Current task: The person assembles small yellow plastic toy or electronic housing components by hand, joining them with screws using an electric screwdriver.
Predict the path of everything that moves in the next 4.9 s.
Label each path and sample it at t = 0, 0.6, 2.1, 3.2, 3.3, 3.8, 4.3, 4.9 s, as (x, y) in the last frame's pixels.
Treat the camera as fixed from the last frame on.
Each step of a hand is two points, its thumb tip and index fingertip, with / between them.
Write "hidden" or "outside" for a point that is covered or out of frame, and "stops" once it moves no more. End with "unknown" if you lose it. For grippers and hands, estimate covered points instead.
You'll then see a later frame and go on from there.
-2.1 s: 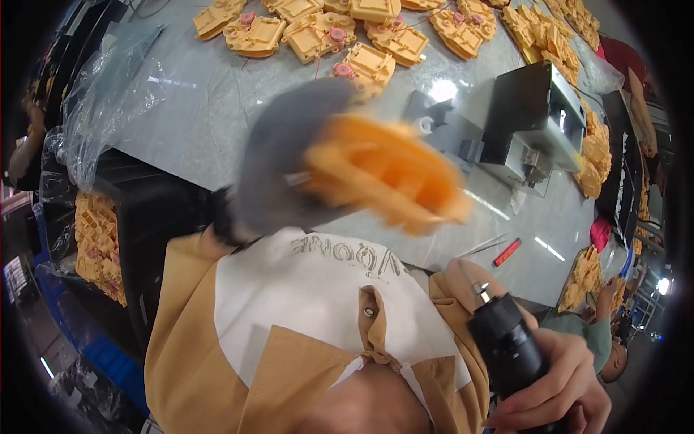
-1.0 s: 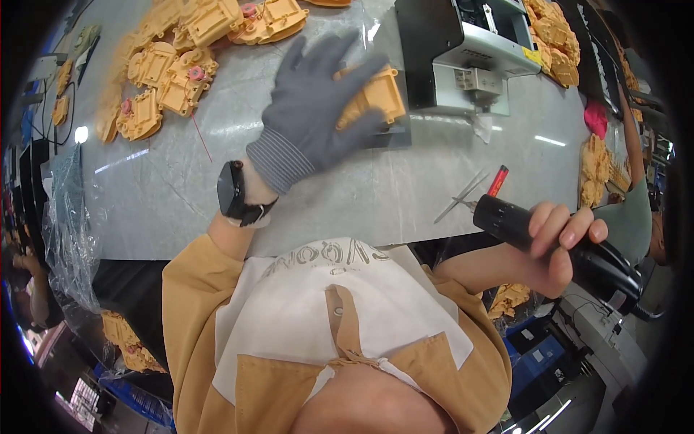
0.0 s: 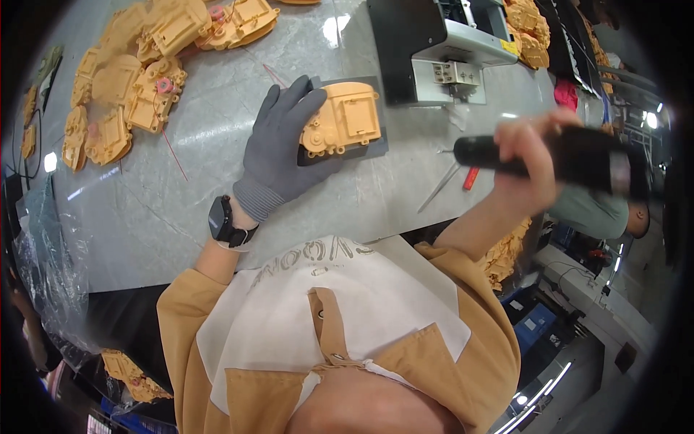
black electric screwdriver: (553, 157) (490, 175) (437, 193) (402, 154) (401, 160) (428, 138) (362, 173) (336, 176)
yellow plastic housing: (339, 117) (344, 123) (341, 121) (346, 120) (347, 120) (327, 127) (330, 125) (336, 125)
left hand: (330, 156)/(325, 92) (334, 156)/(324, 104) (335, 156)/(323, 102) (340, 149)/(327, 94) (342, 148)/(329, 93) (334, 155)/(312, 85) (334, 154)/(316, 86) (343, 157)/(322, 86)
right hand: (534, 134)/(557, 106) (445, 138)/(508, 110) (425, 196)/(473, 120) (392, 151)/(424, 34) (404, 150)/(418, 55) (448, 128)/(468, 61) (362, 169)/(381, 100) (340, 178)/(335, 125)

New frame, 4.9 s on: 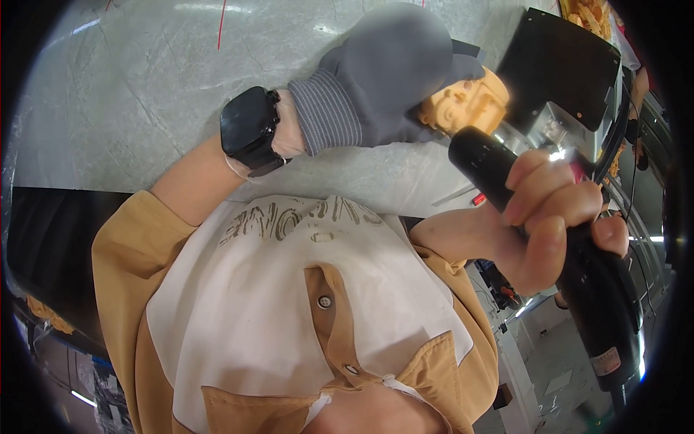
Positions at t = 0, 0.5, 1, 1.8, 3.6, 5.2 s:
black electric screwdriver: (555, 239) (554, 234) (557, 247) (588, 246) (598, 177) (549, 269)
yellow plastic housing: (466, 103) (465, 104) (470, 107) (468, 100) (455, 113) (430, 22)
left hand: (436, 131)/(482, 57) (433, 131)/(473, 62) (434, 129)/(482, 69) (426, 121)/(482, 65) (427, 100)/(462, 54) (371, 1)/outside
right hand: (547, 235)/(611, 231) (551, 233)/(620, 235) (554, 240)/(620, 248) (600, 236)/(604, 233) (609, 185)/(648, 174) (570, 288)/(586, 280)

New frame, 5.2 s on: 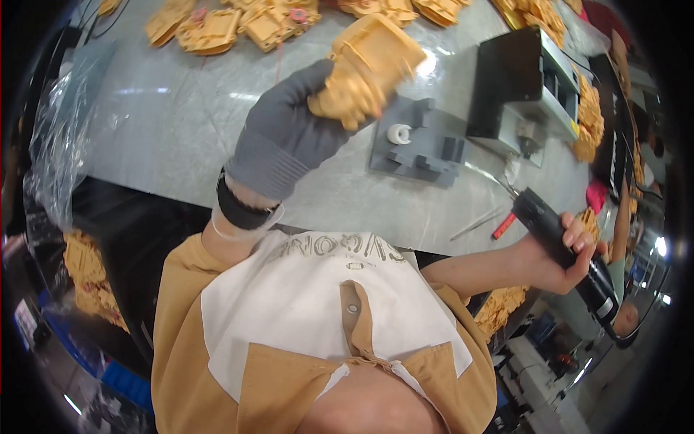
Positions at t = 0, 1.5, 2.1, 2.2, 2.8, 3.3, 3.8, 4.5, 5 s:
black electric screwdriver: (564, 250) (544, 256) (545, 258) (544, 258) (535, 237) (536, 245) (567, 262) (557, 245) (539, 225)
yellow plastic housing: (278, 21) (285, 51) (427, 134) (446, 135) (436, 159) (440, 159) (440, 151) (427, 149) (428, 151)
gray assembly jig: (419, 141) (419, 141) (419, 141) (419, 141) (424, 166) (423, 162) (433, 155) (426, 147) (426, 147)
left hand: (328, 67)/(348, 52) (283, 65)/(265, 25) (411, 142)/(464, 106) (440, 127)/(484, 108) (419, 183)/(463, 146) (422, 188)/(458, 141) (427, 184)/(463, 138) (397, 176)/(424, 124) (395, 176)/(426, 127)
right hand: (591, 257)/(607, 243) (559, 247)/(571, 238) (558, 250)/(572, 239) (557, 249)/(572, 239) (541, 230)/(556, 217) (539, 231)/(554, 218) (587, 249)/(603, 241) (557, 231)/(598, 215) (528, 211)/(572, 187)

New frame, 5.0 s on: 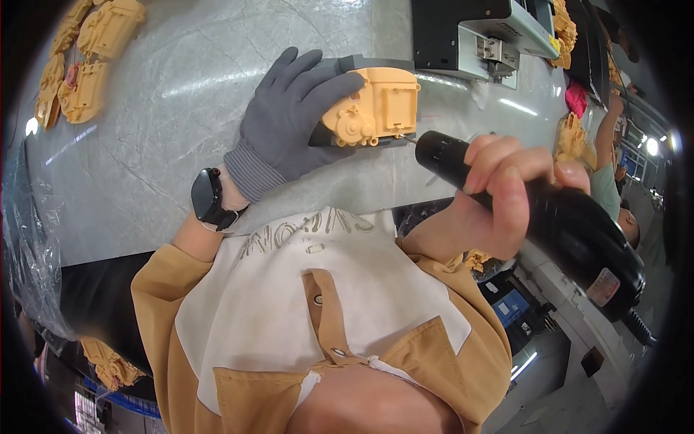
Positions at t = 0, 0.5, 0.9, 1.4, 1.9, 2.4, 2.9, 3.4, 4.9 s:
black electric screwdriver: (531, 212) (523, 201) (524, 209) (591, 189) (594, 174) (597, 159) (580, 201) (537, 190) (588, 176)
yellow plastic housing: (372, 106) (370, 108) (369, 106) (372, 97) (372, 97) (372, 97) (388, 80) (380, 86) (385, 86)
left hand: (342, 143)/(360, 79) (344, 146)/(359, 81) (344, 145)/(360, 79) (356, 158)/(361, 40) outside (433, 94)/(479, 2) (368, 122)/(383, 46) (353, 122)/(367, 50) (354, 122)/(373, 52)
right hand: (516, 189)/(577, 158) (485, 186)/(562, 135) (481, 198)/(560, 155) (603, 169)/(623, 169) (603, 152)/(619, 144) (600, 132)/(619, 129) (570, 179)/(609, 159) (525, 191)/(601, 148) (582, 146)/(607, 131)

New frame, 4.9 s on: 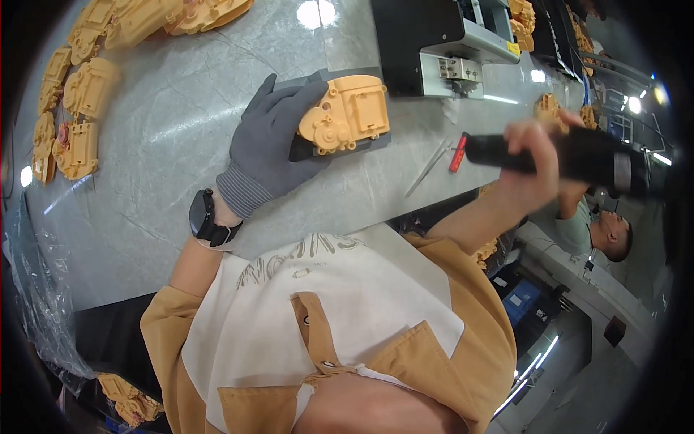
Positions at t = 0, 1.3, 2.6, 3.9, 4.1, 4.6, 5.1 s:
black electric screwdriver: (558, 158) (480, 49) (517, 175) (510, 186) (508, 184) (509, 183) (519, 183)
yellow plastic housing: (76, 150) (76, 150) (77, 156) (359, 96) (346, 96) (346, 88) (341, 80)
gray assembly jig: (343, 118) (343, 118) (343, 118) (343, 118) (343, 118) (348, 100) (340, 96)
left hand: (323, 151)/(327, 83) (341, 149)/(318, 83) (84, 176)/(65, 126) (349, 118)/(386, 52) (339, 125)/(365, 53) (339, 115)/(368, 60) (315, 105)/(368, 52)
right hand: (545, 130)/(571, 108) (390, 21)/outside (530, 161)/(543, 141) (515, 170)/(528, 148) (512, 169)/(525, 147) (512, 169)/(525, 146) (525, 167)/(539, 147)

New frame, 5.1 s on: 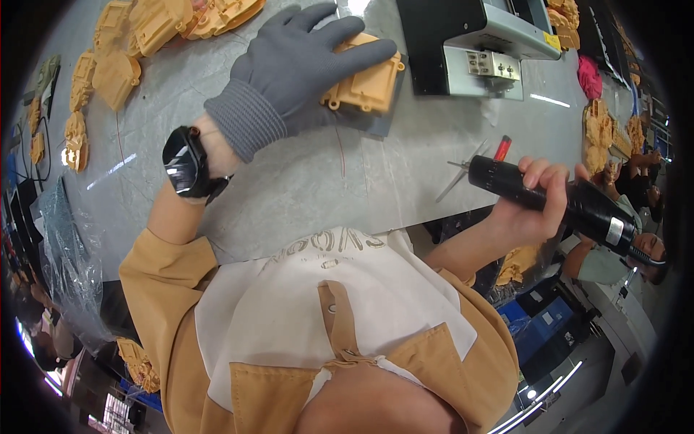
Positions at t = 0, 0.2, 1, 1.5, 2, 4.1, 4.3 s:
black electric screwdriver: (553, 200) (558, 200) (581, 197) (514, 205) (508, 166) (580, 223) (602, 198)
yellow plastic housing: (361, 76) (361, 79) (359, 109) (373, 112) (374, 112) (369, 112) (367, 111)
gray assembly jig: (360, 93) (363, 94) (363, 116) stops
left hand: (337, 102)/(386, 46) (346, 120)/(387, 52) (348, 150)/(336, 76) (344, 149)/(341, 77) stops
right hand: (561, 182)/(580, 160) (570, 181)/(586, 158) (574, 167)/(613, 132) (485, 177)/(564, 122) (460, 125)/(516, 79) (595, 201)/(631, 195) (605, 153)/(634, 172)

